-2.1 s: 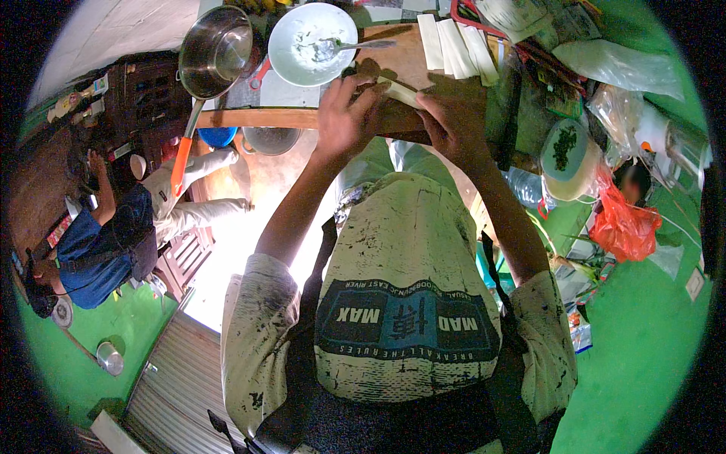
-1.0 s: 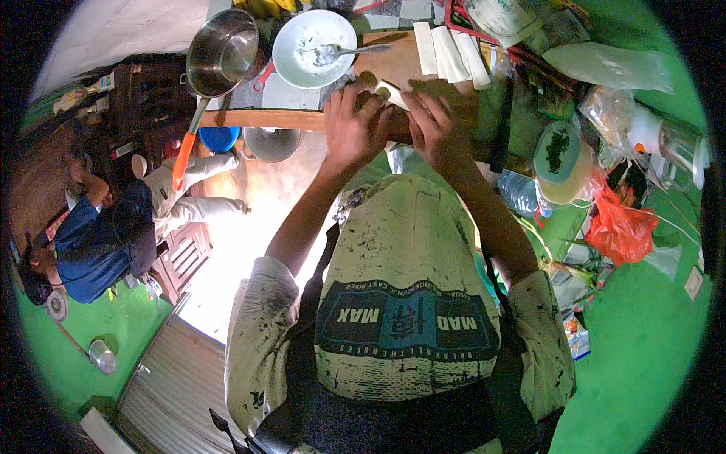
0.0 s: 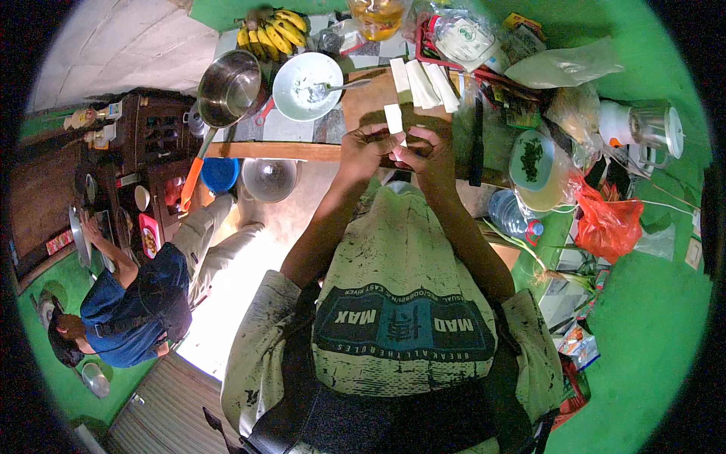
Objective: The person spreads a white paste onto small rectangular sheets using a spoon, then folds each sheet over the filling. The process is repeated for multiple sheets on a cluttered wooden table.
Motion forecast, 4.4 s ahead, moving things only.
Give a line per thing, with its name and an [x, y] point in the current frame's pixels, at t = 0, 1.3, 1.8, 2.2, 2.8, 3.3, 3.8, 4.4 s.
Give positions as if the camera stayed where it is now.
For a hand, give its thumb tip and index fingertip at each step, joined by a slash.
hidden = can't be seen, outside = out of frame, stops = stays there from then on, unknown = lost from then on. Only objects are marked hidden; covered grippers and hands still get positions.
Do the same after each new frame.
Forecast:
folded pale wrapper roll: [396, 125] [399, 132] [379, 105] [369, 106] [377, 120] [373, 102] [382, 68] [410, 71]
left hand: [400, 135]/[398, 133] [394, 121]/[394, 129] [389, 123]/[387, 127] [394, 125]/[389, 131] [397, 131]/[395, 136] [405, 115]/[390, 101] [394, 100]/[378, 78] [393, 116]/[376, 94]
right hand: [395, 149]/[406, 130] [395, 156]/[401, 134] [386, 153]/[398, 133] [389, 142]/[391, 143] [389, 147]/[392, 149] [402, 146]/[409, 139] [460, 111]/[466, 100] [467, 36]/[475, 21]

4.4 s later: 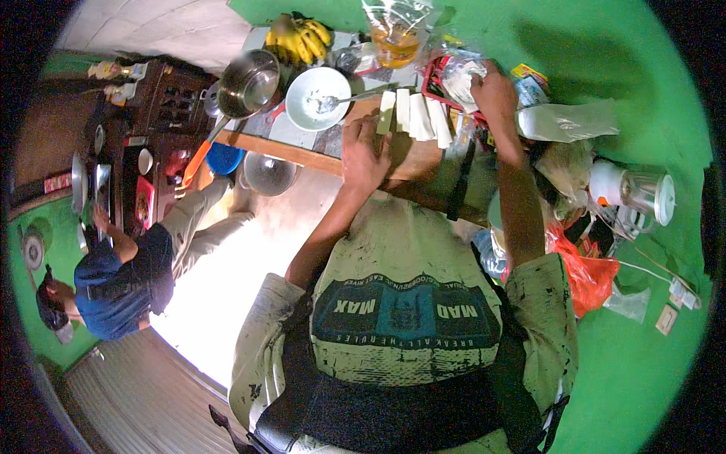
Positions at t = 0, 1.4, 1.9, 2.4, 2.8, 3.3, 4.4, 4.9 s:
plastic pack of wrappers: [464, 82] [379, 140] [372, 156] [373, 148] [363, 148] [363, 145] [400, 156] [438, 106]
left hand: [386, 139]/[374, 116] [366, 107]/[397, 104] [350, 109]/[409, 123] [348, 111]/[388, 105] [325, 120]/[370, 105] [324, 125]/[354, 104] [386, 125]/[407, 127] [423, 74]/[424, 75]
right hand: [473, 75]/[485, 62] [421, 151]/[427, 133] [412, 163]/[417, 147] [415, 168]/[417, 154] [405, 173]/[412, 163] [396, 165]/[407, 149] [428, 163]/[442, 161] [494, 185]/[498, 185]

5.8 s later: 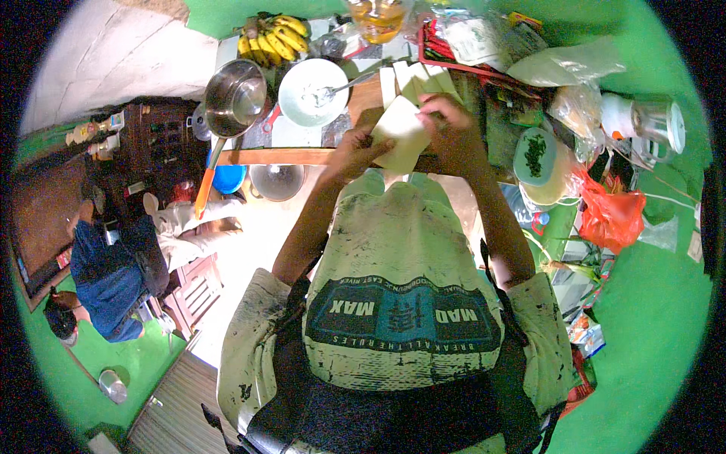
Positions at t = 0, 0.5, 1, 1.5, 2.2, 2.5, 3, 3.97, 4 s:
pale square wrapper sheet: [399, 138] [357, 148] [343, 148] stops
pale square wrapper sheet: hidden [425, 82] [408, 85] stops
metal spoon: [346, 85] [346, 85] [338, 110] [354, 88] [343, 113] [346, 113] [333, 104] [390, 98] [394, 100]
left hand: [393, 147]/[393, 131] [366, 155]/[357, 149] [310, 107]/[313, 97] [327, 117]/[315, 99] [337, 125]/[320, 103] [338, 125]/[308, 100] [338, 127]/[308, 97] [359, 142]/[344, 123] [366, 146]/[351, 126]
right hand: [421, 114]/[423, 104] [374, 91]/[375, 64] [344, 117]/[356, 114] [374, 113]/[372, 101] [365, 126]/[357, 114] [360, 129]/[357, 120] [344, 115]/[338, 109] [420, 125]/[414, 108] [424, 126]/[417, 109]

